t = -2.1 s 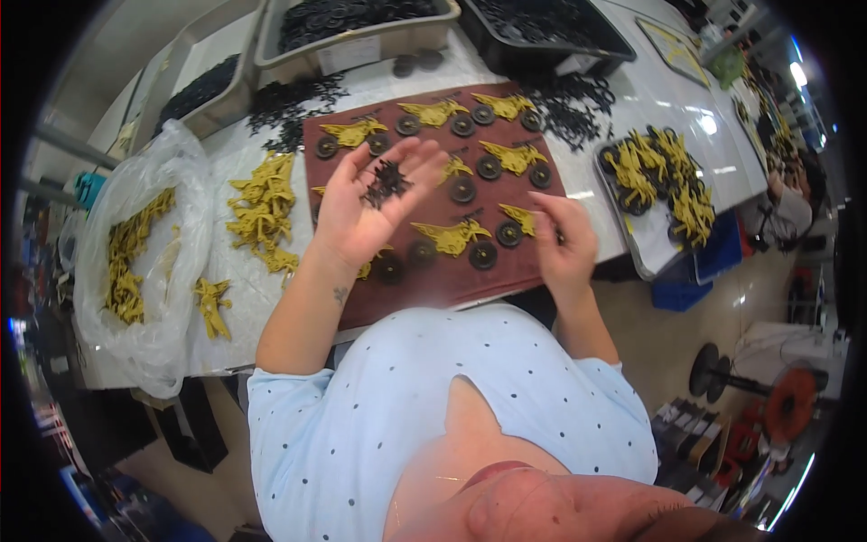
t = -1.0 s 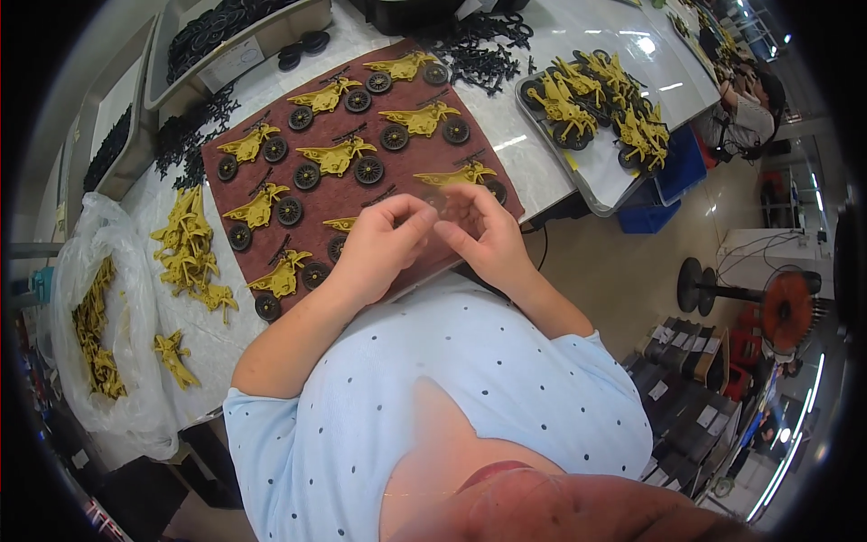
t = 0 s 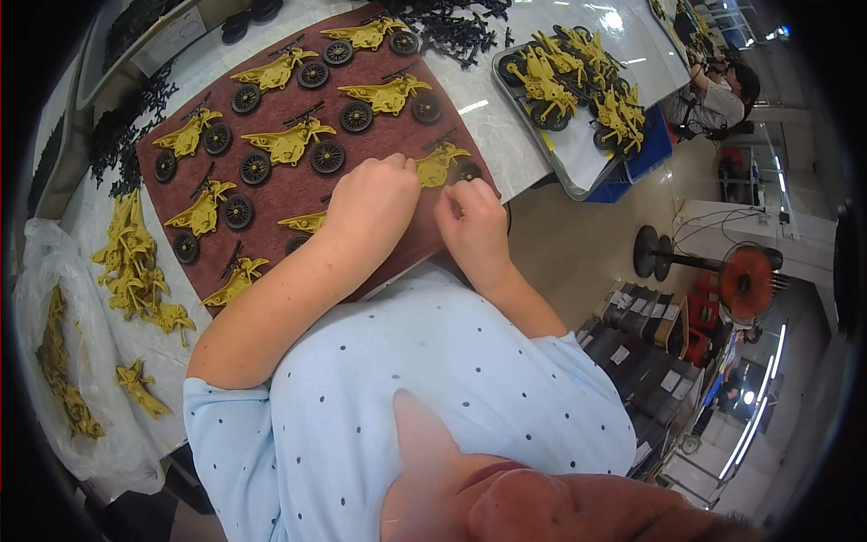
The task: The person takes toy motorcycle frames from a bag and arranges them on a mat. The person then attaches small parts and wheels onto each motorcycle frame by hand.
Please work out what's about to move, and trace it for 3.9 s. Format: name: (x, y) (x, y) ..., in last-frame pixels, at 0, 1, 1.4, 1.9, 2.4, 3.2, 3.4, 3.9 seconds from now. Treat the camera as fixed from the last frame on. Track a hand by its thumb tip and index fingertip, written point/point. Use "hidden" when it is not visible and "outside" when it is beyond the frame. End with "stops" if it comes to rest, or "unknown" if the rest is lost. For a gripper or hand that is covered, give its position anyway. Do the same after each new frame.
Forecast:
yellow toy motorcycle: (306, 222) hidden hidden (335, 221) (344, 215) (353, 209) (357, 206) (339, 212)
left hand: (394, 186)/(402, 166) (367, 156)/(410, 196) (368, 209)/(379, 223) (318, 208)/(313, 202) (323, 217)/(313, 215) (323, 209)/(320, 205) (320, 206)/(325, 200) (292, 207)/(316, 188)
right hand: (445, 196)/(450, 193) (382, 226)/(373, 188) (391, 227)/(391, 212) (372, 243)/(365, 231) (357, 243)/(367, 241) (360, 244)/(373, 242) (360, 237)/(373, 239) (344, 224)/(343, 199)

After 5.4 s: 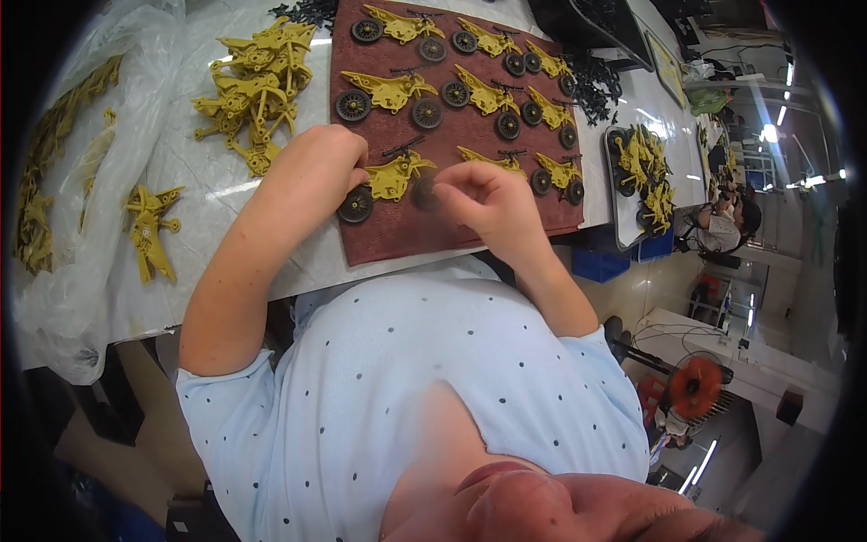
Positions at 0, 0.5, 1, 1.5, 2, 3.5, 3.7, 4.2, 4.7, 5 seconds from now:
left hand: (359, 178)/(355, 162) (361, 176)/(354, 163) (364, 175)/(357, 164) (371, 174)/(359, 164) (370, 177)/(360, 167) (374, 169)/(379, 160) (378, 170)/(382, 162) (375, 174)/(379, 165) (366, 186)/(360, 175) (383, 106)/(382, 135)
right hand: (438, 192)/(437, 186) (406, 209)/(417, 205) (411, 205)/(419, 202) (413, 209)/(423, 202) (418, 205)/(430, 201) (420, 198)/(435, 205) (416, 201)/(430, 205) (423, 200)/(434, 209) (407, 216)/(421, 237) (417, 188)/(424, 192)

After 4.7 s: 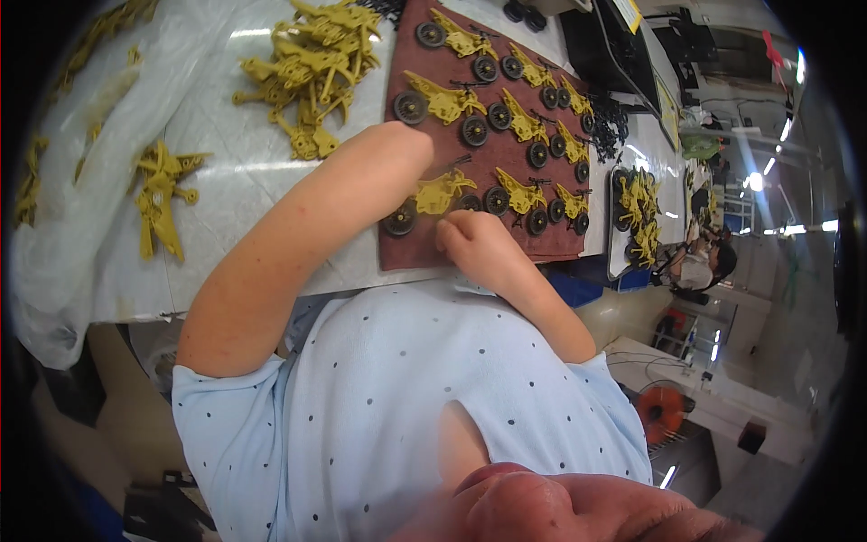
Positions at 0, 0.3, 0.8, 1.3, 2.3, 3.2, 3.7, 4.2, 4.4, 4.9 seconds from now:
handful of small black plastic parts: hidden (407, 146) (411, 154) hidden hidden hidden hidden hidden hidden (490, 138)
left hand: (401, 192)/(396, 180) (444, 117)/(430, 144) (423, 96)/(449, 131) (426, 82)/(423, 75) (410, 111)/(388, 107) (407, 108)/(391, 104) (399, 105)/(400, 102) (396, 106)/(398, 104) (426, 89)/(410, 88) (534, 79)/(516, 125)
right hand: (435, 228)/(444, 249) (455, 203)/(458, 206) (451, 161)/(453, 141) (479, 117)/(471, 96) (450, 131)/(450, 126) (442, 129)/(447, 129) (448, 131)/(454, 134) (442, 127)/(447, 130) (456, 125)/(456, 124) (506, 146)/(505, 128)

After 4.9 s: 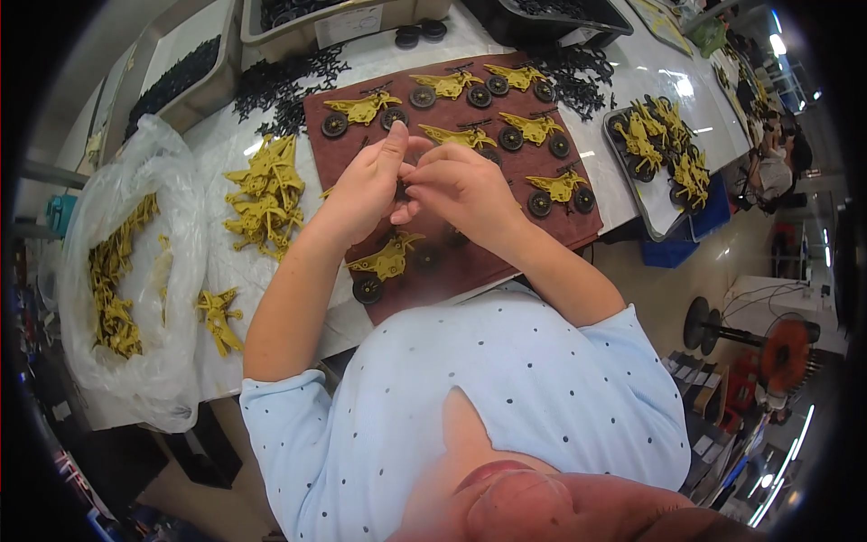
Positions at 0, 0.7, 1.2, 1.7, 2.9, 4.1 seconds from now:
left hand: (400, 122)/(432, 159) (433, 149)/(435, 127) (430, 148)/(420, 147) (438, 154)/(430, 153) (469, 89)/(481, 129) (531, 135)/(522, 139)
right hand: (420, 190)/(409, 176) (492, 151)/(486, 142) (477, 167)/(481, 163) (474, 177)/(481, 174) (478, 158)/(475, 137) (559, 120)/(552, 116)

